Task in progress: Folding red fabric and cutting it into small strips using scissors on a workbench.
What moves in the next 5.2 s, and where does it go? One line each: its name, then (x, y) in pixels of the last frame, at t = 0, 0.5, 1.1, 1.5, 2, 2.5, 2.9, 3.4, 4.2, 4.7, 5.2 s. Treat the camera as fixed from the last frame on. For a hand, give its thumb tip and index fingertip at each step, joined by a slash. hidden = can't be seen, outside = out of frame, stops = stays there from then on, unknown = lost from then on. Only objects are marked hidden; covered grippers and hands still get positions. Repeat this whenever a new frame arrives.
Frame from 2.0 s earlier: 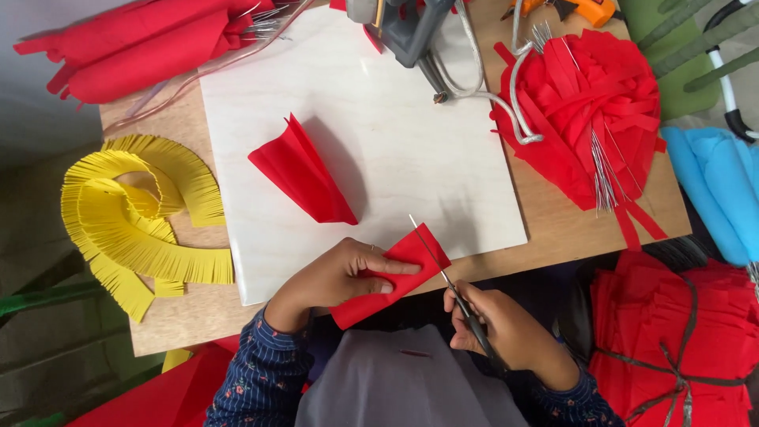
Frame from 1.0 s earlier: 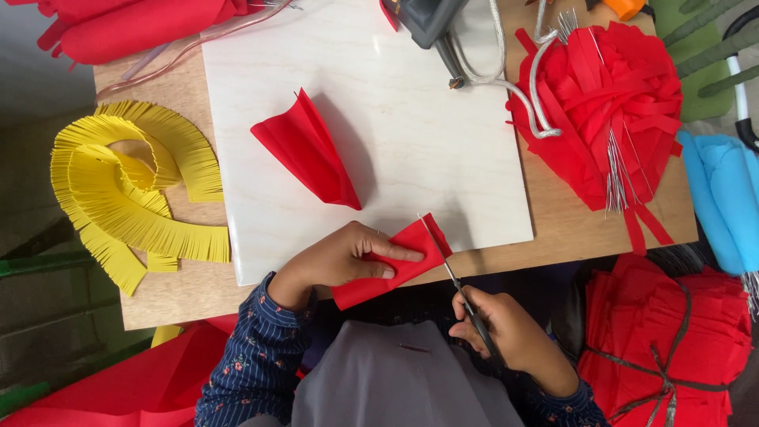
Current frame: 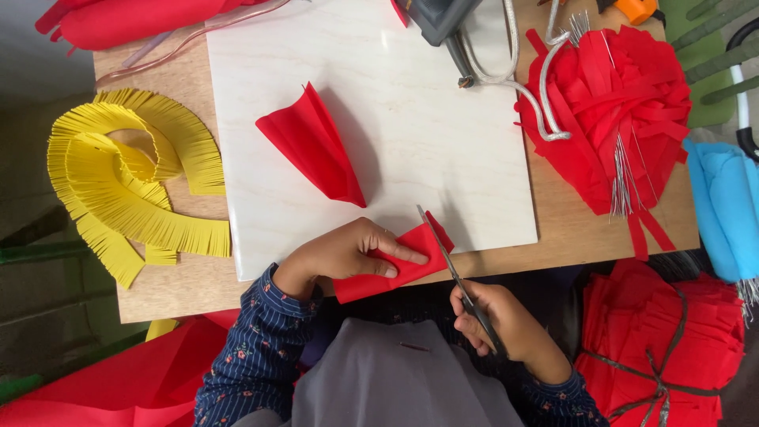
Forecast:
flat folded red fabric piece: (394, 260) (379, 250) (391, 259) (392, 259) (393, 256) (395, 257) (394, 258) (379, 250) (389, 261) stops
left hand: (398, 276)/(424, 261) (384, 260)/(410, 240) (399, 268)/(426, 252) (401, 269)/(427, 252) (402, 265)/(429, 249) (404, 268)/(430, 252) (407, 268)/(432, 253) (391, 255)/(400, 261) (407, 270)/(421, 265) (410, 269)/(428, 260) (410, 269)/(427, 260)
right hand: (448, 318)/(463, 316) (461, 331)/(452, 305) (442, 334)/(455, 317) (441, 331)/(456, 317) (439, 325)/(462, 320) (443, 324)/(466, 318) (443, 313)/(461, 311) (448, 346)/(458, 321) (440, 333)/(457, 319) (439, 342)/(460, 320) (441, 330)/(461, 321)

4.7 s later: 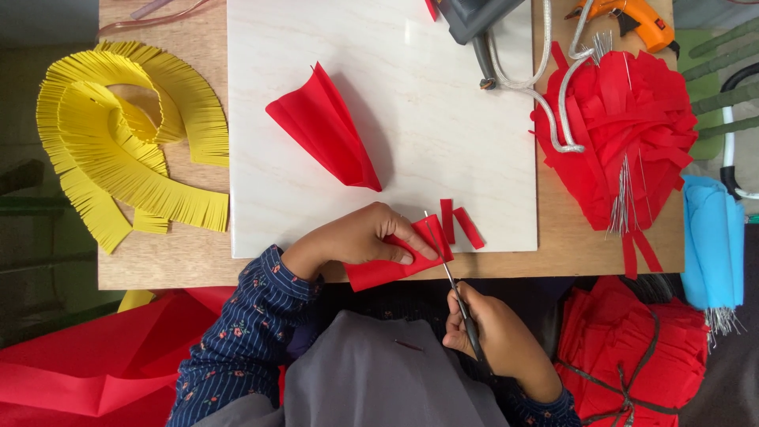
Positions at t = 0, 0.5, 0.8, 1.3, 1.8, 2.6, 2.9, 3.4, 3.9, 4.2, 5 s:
black-handled scissors: (454, 289) (454, 289) (455, 288) (455, 281) (452, 293) (448, 289) (450, 288) (452, 283) (490, 261) (500, 261) (445, 301)
flat folded red fabric piece: (397, 254) (398, 254) (397, 252) (397, 254) (382, 242) (390, 253) (391, 252) (393, 254) (393, 307) (403, 301) (395, 248)
left hand: (415, 264)/(434, 257) (415, 263)/(433, 256) (414, 259)/(432, 254) (420, 260)/(437, 258) (398, 241)/(402, 253) (395, 249)/(403, 261) (398, 248)/(403, 261) (403, 250)/(408, 261) (399, 297)/(404, 319) (411, 309)/(422, 320) (385, 260)/(406, 257)
right hand: (434, 339)/(456, 319) (437, 328)/(457, 321) (438, 322)/(461, 321) (435, 310)/(454, 311) (432, 336)/(447, 318) (428, 325)/(451, 316) (432, 319)/(456, 317) (434, 313)/(454, 314) (432, 298)/(464, 293) (440, 289)/(475, 284) (427, 354)/(438, 324)

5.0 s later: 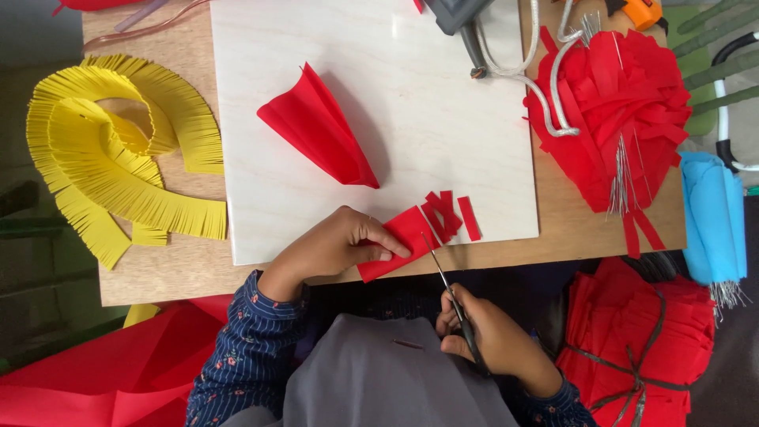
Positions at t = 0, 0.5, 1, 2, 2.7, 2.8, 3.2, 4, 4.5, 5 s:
black-handled scissors: (451, 294) (453, 286) (454, 283) (450, 273) (441, 283) (451, 281) (444, 283) (439, 287) (445, 286) (448, 282)
flat folded red fabric piece: (397, 244) (406, 249) (406, 245) (402, 247) (360, 268) (363, 267) (382, 251) (397, 253) (403, 248) (410, 252)
left hand: (388, 257)/(409, 253) (399, 262)/(418, 260) (398, 257)/(418, 257) (398, 256)/(418, 256) (361, 276)/(378, 276) (364, 275)/(382, 276) (382, 259)/(400, 259) (392, 259)/(413, 263) (396, 257)/(418, 257) (411, 262)/(426, 265)
right hand: (436, 348)/(445, 317) (434, 333)/(452, 313) (437, 321)/(458, 312) (434, 301)/(451, 301) (432, 312)/(445, 318) (438, 309)/(450, 314) (431, 330)/(448, 317) (427, 334)/(439, 317) (431, 324)/(449, 318) (433, 325)/(453, 314)

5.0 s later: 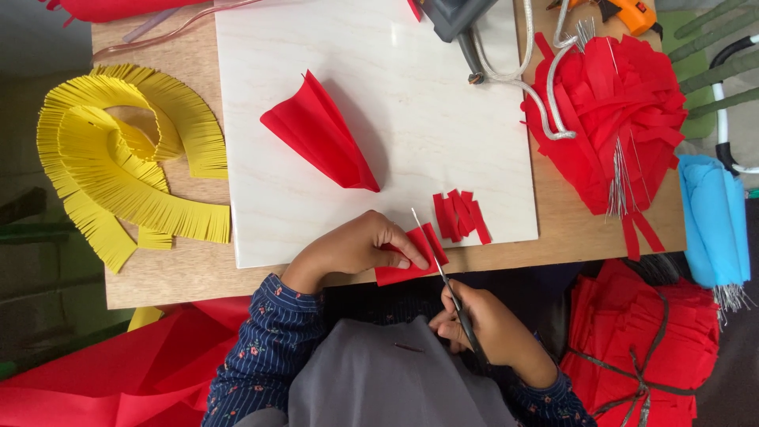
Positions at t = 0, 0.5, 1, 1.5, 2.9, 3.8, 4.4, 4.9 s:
black-handled scissors: (447, 285) (453, 270) (440, 287) (441, 285) (482, 252) (435, 306) (438, 296) (441, 293)
flat folded red fabric piece: (409, 255) (406, 242) (401, 245) (403, 246) (408, 311) (391, 251) (405, 257) (409, 251)
left hand: (411, 264)/(425, 267) (404, 248)/(419, 254) (399, 249)/(414, 256) (405, 250)/(418, 259) (413, 318)/(429, 330) (377, 266)/(392, 266) (386, 271)/(406, 271) (390, 265)/(408, 266)
right hand: (433, 328)/(452, 317) (438, 304)/(455, 304) (425, 330)/(437, 311) (427, 320)/(445, 316) (428, 296)/(458, 284) (417, 358)/(427, 327) (421, 342)/(434, 324) (427, 328)/(441, 323)

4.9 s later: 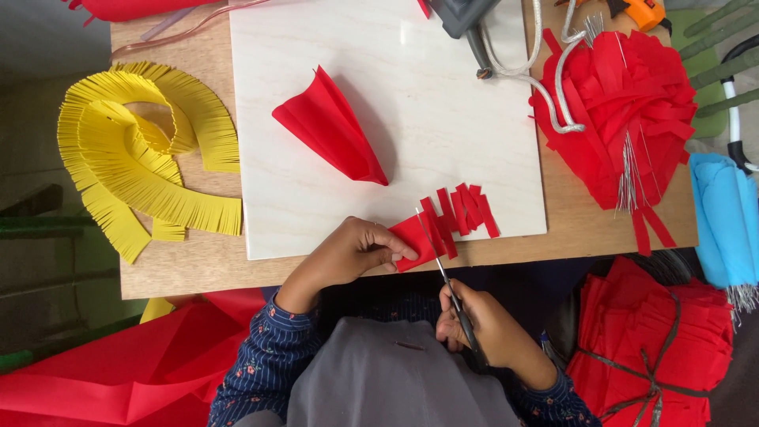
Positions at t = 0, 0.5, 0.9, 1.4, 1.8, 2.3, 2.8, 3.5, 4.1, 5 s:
black-handled scissors: (448, 285) (450, 283) (450, 270) (455, 262) (442, 285) (446, 280) (449, 279) (450, 267) (449, 286) (451, 283)
flat folded red fabric piece: (416, 242) (417, 236) (420, 235) (418, 229) (404, 226) (417, 236) (418, 233) (422, 230) (411, 223) (419, 229)
left hand: (398, 255)/(416, 256) (400, 250)/(418, 250) (404, 248)/(420, 251) (403, 240)/(420, 244) (393, 240)/(410, 241) (405, 249)/(423, 250) (406, 246)/(425, 246) (413, 239)/(427, 245) (404, 226)/(393, 198) (416, 235)/(404, 201)
right hand: (434, 319)/(448, 315) (435, 316)/(454, 314) (433, 303)/(451, 306) (441, 296)/(455, 296) (429, 329)/(440, 313) (432, 318)/(443, 308) (434, 316)/(454, 312) (433, 299)/(450, 297) (436, 331)/(449, 317) (434, 320)/(446, 308)

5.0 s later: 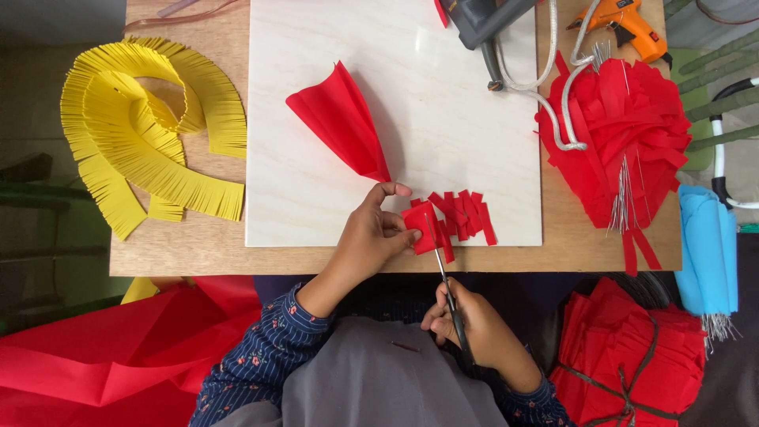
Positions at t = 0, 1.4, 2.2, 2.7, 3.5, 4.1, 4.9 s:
black-handled scissors: (447, 286) (446, 273) (501, 247) (474, 236) (428, 248) (407, 284) (408, 283)
flat folded red fabric piece: (422, 229) (429, 230) (425, 248) (407, 249) (374, 221) (387, 226) (388, 226)
left hand: (419, 235)/(410, 200) (425, 234)/(413, 205) (424, 257)/(422, 220) (393, 235)/(383, 222) (375, 237)/(369, 217) (390, 247)/(383, 220) (388, 247)/(381, 221)
right hand: (428, 320)/(441, 310) (428, 303)/(443, 302) (439, 273)/(470, 263) (408, 267)/(444, 259) (400, 294)/(411, 267) (384, 318)/(398, 306) (387, 317)/(407, 310)

